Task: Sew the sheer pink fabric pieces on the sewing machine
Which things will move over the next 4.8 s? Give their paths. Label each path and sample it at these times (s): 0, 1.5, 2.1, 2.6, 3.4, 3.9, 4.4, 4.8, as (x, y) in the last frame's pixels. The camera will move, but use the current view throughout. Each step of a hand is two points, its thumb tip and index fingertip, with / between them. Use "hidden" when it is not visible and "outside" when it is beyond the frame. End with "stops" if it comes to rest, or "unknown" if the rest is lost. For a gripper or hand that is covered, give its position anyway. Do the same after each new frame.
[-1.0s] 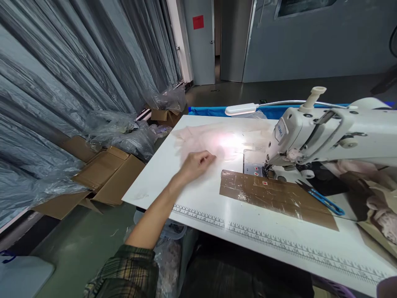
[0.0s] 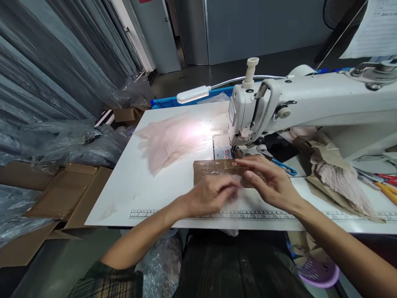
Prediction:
sheer pink fabric piece: (228, 199) (215, 175) (213, 174) (223, 175) (222, 175) (224, 180) (221, 166) (225, 161)
left hand: (235, 190)/(241, 193) (217, 134)/(219, 135) (218, 127)/(218, 128) (226, 179)/(232, 162) (226, 164)/(226, 164) (218, 163)/(218, 166) (225, 142)/(225, 142) (223, 186)/(225, 181)
right hand: (244, 175)/(235, 165) (227, 168)/(226, 160) (228, 167)/(225, 161) (239, 163)/(242, 157) (234, 167)/(235, 166) (232, 182)/(235, 191) (231, 174)/(227, 165) (239, 170)/(227, 154)

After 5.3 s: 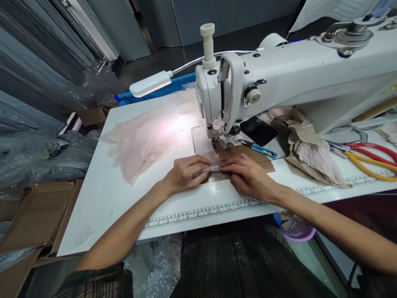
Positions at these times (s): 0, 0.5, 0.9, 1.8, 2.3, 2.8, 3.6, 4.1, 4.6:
left hand: (208, 172)/(212, 171) (209, 172)/(214, 168) (215, 180)/(216, 171) (213, 178)/(217, 173) (213, 179)/(211, 158) (211, 170)/(211, 157) (212, 170)/(212, 159) (212, 168)/(212, 160) (215, 188)/(216, 180)
right hand: (233, 174)/(219, 170) (230, 184)/(216, 181) (231, 161)/(215, 156) (229, 164)/(214, 160) (229, 169)/(214, 166) (228, 169)/(214, 167) (228, 163)/(213, 157) (230, 162)/(214, 157) (230, 165)/(214, 160)

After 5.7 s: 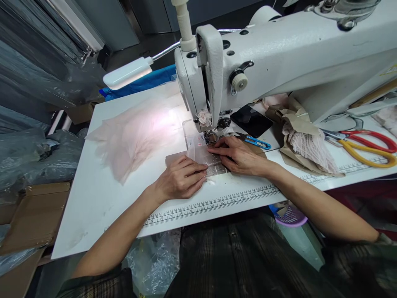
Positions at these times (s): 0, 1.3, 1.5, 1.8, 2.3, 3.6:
left hand: (206, 180)/(208, 177) (203, 165)/(203, 154) (203, 164)/(204, 151) (205, 157)/(205, 147) (203, 154)/(205, 142) (204, 157)/(205, 154)
right hand: (222, 158)/(207, 152) (222, 163)/(208, 164) (222, 164)/(207, 165) (222, 164)/(207, 164) (220, 159)/(206, 157) (219, 159)/(206, 156)

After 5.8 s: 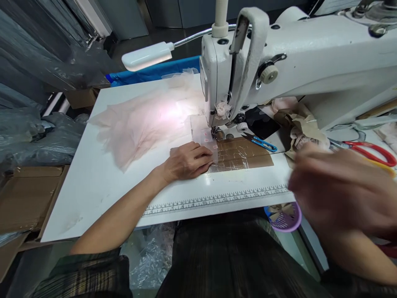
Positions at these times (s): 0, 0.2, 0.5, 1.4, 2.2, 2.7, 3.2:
sheer pink fabric piece: (207, 149) (207, 148) (207, 147) (206, 145) (205, 144) (204, 141) (202, 138)
left hand: (211, 164)/(212, 162) (211, 163)/(212, 162) (211, 163)/(213, 162) (210, 169)/(212, 159) (210, 161)/(213, 148) (209, 157)/(212, 142) (209, 153)/(212, 137)
right hand: (308, 178)/(281, 161) (238, 148)/(226, 147) (223, 148)/(212, 144) (222, 151)/(212, 144) (223, 150)/(213, 144) (222, 149)/(213, 141) (229, 133)/(229, 140)

